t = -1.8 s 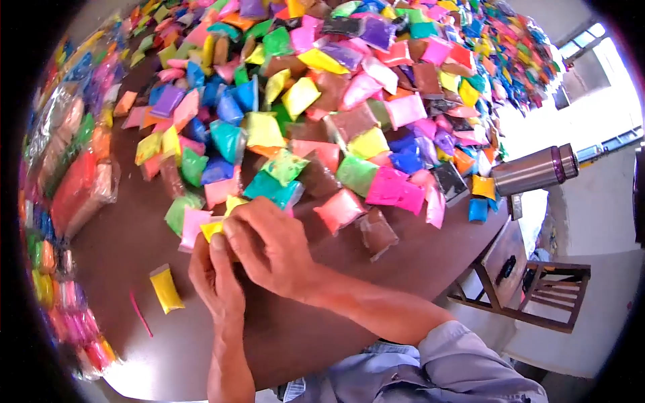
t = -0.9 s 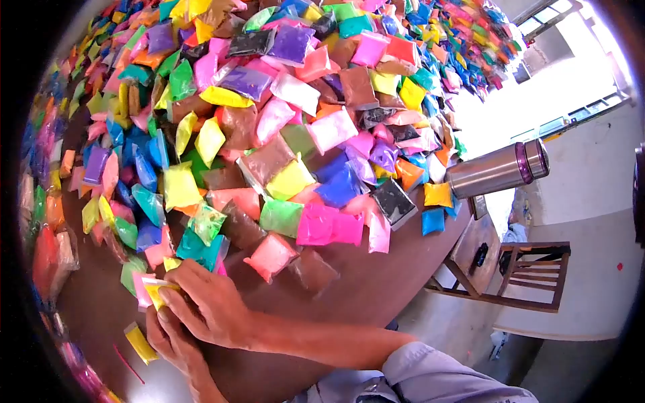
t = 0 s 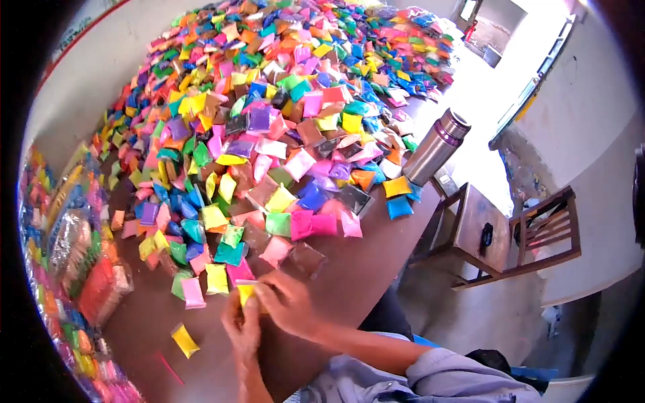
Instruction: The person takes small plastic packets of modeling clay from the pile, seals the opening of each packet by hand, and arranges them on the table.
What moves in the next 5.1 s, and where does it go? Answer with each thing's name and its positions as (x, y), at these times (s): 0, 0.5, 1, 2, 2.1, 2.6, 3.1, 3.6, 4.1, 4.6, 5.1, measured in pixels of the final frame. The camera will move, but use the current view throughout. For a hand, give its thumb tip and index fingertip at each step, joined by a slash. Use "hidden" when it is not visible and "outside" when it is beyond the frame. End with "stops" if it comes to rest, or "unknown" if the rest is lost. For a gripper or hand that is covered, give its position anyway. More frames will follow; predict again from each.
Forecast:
yellow clay packet: (250, 296) (293, 338) (292, 337) (292, 340) (294, 340) (291, 338) (290, 333) stops
left hand: (249, 298)/(249, 291) (289, 339)/(288, 341) (281, 334)/(282, 335) (276, 334)/(278, 331) (279, 334)/(280, 332) (283, 333)/(285, 336) (286, 333)/(285, 339) (292, 334)/(289, 333) (294, 333)/(289, 331) (294, 332)/(285, 327) (286, 333)/(283, 331)
right hand: (259, 288)/(260, 283) (299, 327)/(298, 324) (298, 329)/(298, 324) (296, 330)/(297, 325) (296, 329)/(297, 326) (296, 328)/(297, 325) (299, 323)/(299, 317) stops

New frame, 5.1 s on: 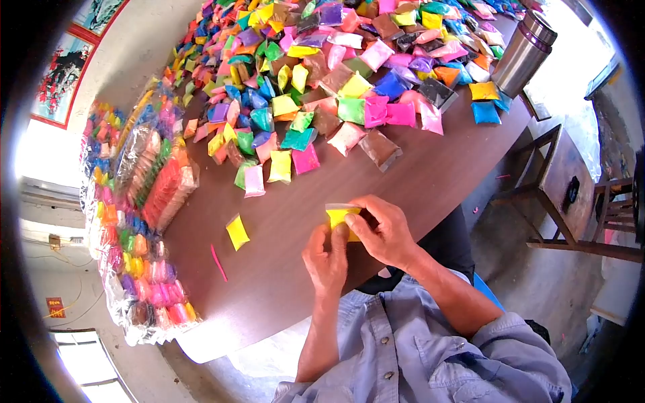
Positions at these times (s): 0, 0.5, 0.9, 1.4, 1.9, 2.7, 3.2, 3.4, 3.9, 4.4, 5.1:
yellow clay packet: (344, 222) (342, 229) (342, 231) (346, 231) (345, 231) (340, 235) (339, 229) (338, 228) (338, 224) (341, 219) (341, 219)
left hand: (338, 227)/(337, 227) (334, 226)/(335, 227) (333, 224)/(336, 225) (308, 225)/(323, 225) (313, 225)/(323, 222) (330, 227)/(333, 227) (337, 228)/(337, 230) (333, 225)/(333, 229) (337, 226)/(337, 231) stops

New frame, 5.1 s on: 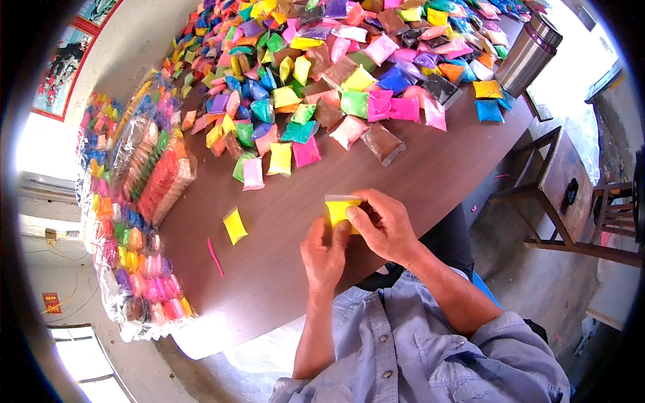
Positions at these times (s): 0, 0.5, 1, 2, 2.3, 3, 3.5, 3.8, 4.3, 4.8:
left hand: (343, 223)/(337, 224) (341, 221)/(338, 226) (335, 222)/(336, 220) (340, 222)/(339, 221) (337, 222)/(337, 223) (343, 221)/(337, 223) (341, 223)/(337, 220) (349, 223)/(338, 215) (358, 223)/(340, 213) (355, 226)/(338, 217)

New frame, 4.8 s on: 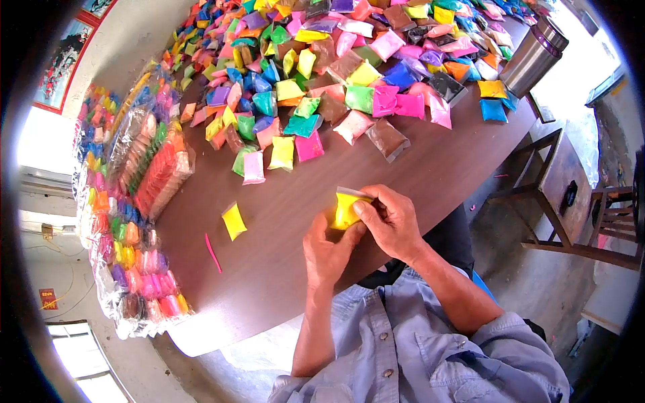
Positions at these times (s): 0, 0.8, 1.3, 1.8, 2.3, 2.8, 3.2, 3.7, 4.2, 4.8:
left hand: (359, 222)/(341, 213) (345, 217)/(341, 210) (338, 217)/(338, 208) (343, 203)/(342, 202) (336, 203)/(335, 208) (330, 202)/(332, 208) (345, 205)/(343, 200) (347, 206)/(342, 201) (347, 207)/(342, 202) (351, 213)/(341, 196)

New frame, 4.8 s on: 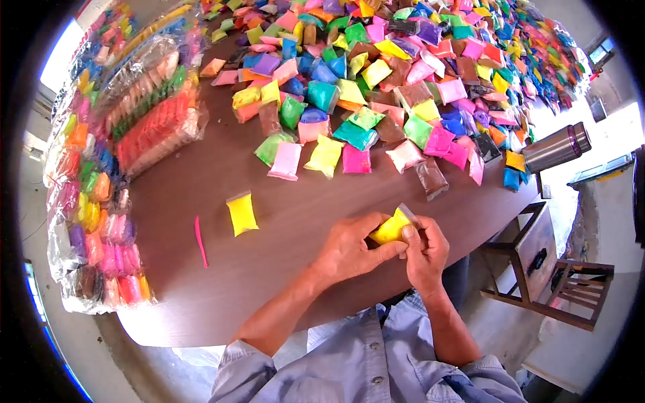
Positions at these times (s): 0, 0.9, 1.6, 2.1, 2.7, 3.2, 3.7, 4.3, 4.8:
left hand: (399, 242)/(391, 223) (388, 240)/(388, 217) (392, 234)/(389, 226) (387, 229)/(384, 224) (388, 227)/(387, 223) (389, 231)/(386, 224) stops
right hand: (407, 228)/(406, 222) (407, 230)/(405, 221) (400, 234)/(401, 226) (395, 236)/(397, 229) (396, 235)/(397, 230) (402, 232)/(402, 227) (408, 230)/(406, 223) (414, 226)/(411, 220) (406, 229)/(405, 222)

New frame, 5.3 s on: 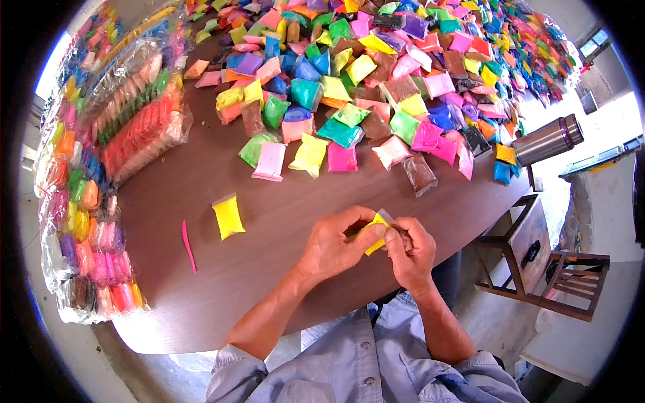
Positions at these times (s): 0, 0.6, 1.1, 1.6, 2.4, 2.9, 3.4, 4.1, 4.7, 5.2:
yellow clay packet: (375, 233) (373, 237) (372, 235) (374, 233) (385, 224) (387, 219) (387, 219) (380, 228) (375, 242) (379, 250)
left hand: (378, 228)/(374, 221) (379, 226)/(375, 221) (378, 226)/(376, 223) (378, 225)/(376, 222) (381, 230)/(378, 221) (381, 229)/(375, 223) (382, 231)/(376, 224) (373, 225)/(374, 216) (370, 239)/(364, 232) (372, 238)/(365, 229)
right hand: (387, 232)/(388, 227) (384, 234)/(386, 230) (384, 234)/(386, 231) (382, 234)/(384, 228) (390, 231)/(390, 222) (397, 227)/(395, 218) (392, 228)/(396, 214) (390, 236)/(393, 220) (391, 247)/(391, 234) (389, 249)/(391, 237)

